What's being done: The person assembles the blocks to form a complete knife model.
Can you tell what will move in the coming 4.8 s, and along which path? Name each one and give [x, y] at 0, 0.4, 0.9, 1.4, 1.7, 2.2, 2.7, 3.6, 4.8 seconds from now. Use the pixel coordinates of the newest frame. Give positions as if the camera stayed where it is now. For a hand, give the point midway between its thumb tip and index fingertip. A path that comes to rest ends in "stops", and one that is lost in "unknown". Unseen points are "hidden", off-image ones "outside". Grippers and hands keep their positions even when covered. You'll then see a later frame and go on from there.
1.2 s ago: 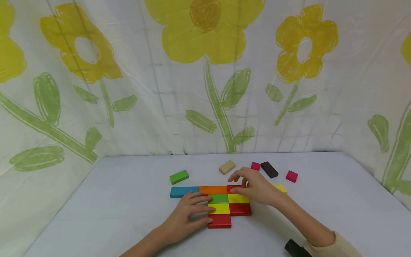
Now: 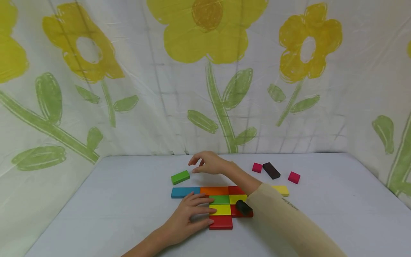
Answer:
green rectangular block: [180, 177] [180, 177] [186, 174] [193, 172] [193, 172] [198, 169] [205, 170] [223, 173] [240, 204]
right hand: [188, 169] [181, 175] [186, 175] [189, 173] [187, 173] [193, 170] [199, 170] [217, 174] [231, 207]

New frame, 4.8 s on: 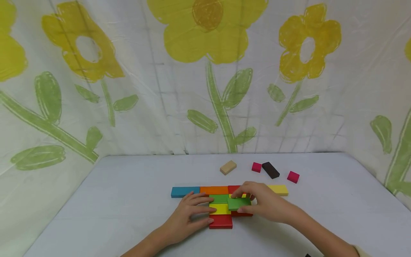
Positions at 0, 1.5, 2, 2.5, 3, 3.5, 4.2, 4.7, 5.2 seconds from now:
green rectangular block: [240, 203] [243, 221] stops
right hand: [231, 206] [235, 223] [236, 222] [235, 222] [239, 214] [244, 198] [259, 170] [265, 166] [266, 168]

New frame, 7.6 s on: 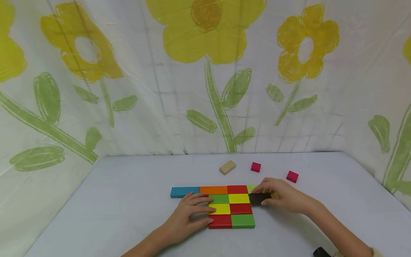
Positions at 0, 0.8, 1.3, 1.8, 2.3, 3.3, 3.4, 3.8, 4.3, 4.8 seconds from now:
right hand: [253, 200] [253, 202] [254, 200] [255, 197] [250, 185] [229, 165] [227, 165] [221, 169] stops

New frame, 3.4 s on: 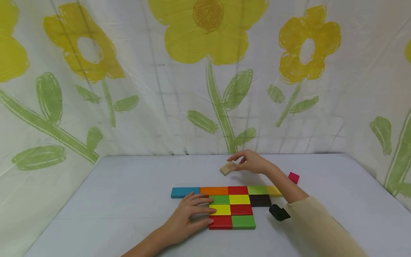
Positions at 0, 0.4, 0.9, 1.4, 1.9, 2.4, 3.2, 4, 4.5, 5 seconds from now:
natural wood rectangular block: [228, 168] [228, 168] [228, 169] [228, 168] [230, 167] [233, 170] [244, 179] [259, 198] [263, 206] [264, 211]
right hand: [228, 166] [222, 170] [222, 170] [221, 170] [224, 169] [227, 172] [236, 182] [251, 199] [254, 209] [255, 214]

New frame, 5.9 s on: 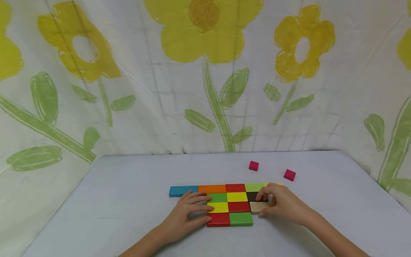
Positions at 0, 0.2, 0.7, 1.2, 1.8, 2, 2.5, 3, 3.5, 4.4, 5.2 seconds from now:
small magenta square block: [290, 175] [290, 175] [290, 175] [290, 175] [290, 175] [290, 175] [289, 175] [289, 175] [288, 176] [274, 192] [272, 197]
right hand: [254, 209] [254, 209] [254, 209] [259, 202] [273, 179] [277, 175] [289, 174] [290, 176] [288, 178] [274, 192] [271, 197]

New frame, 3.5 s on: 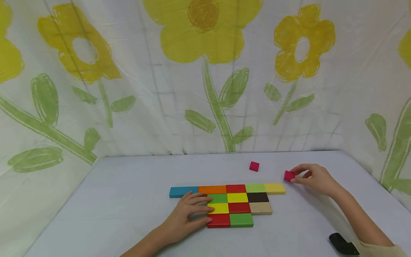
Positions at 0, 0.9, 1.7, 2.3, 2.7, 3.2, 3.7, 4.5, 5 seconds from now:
small magenta square block: [289, 176] [275, 193] [273, 197] stops
right hand: [289, 178] [274, 193] [271, 198] [271, 198] [271, 198] [272, 193] [265, 180] [255, 166] [249, 170]

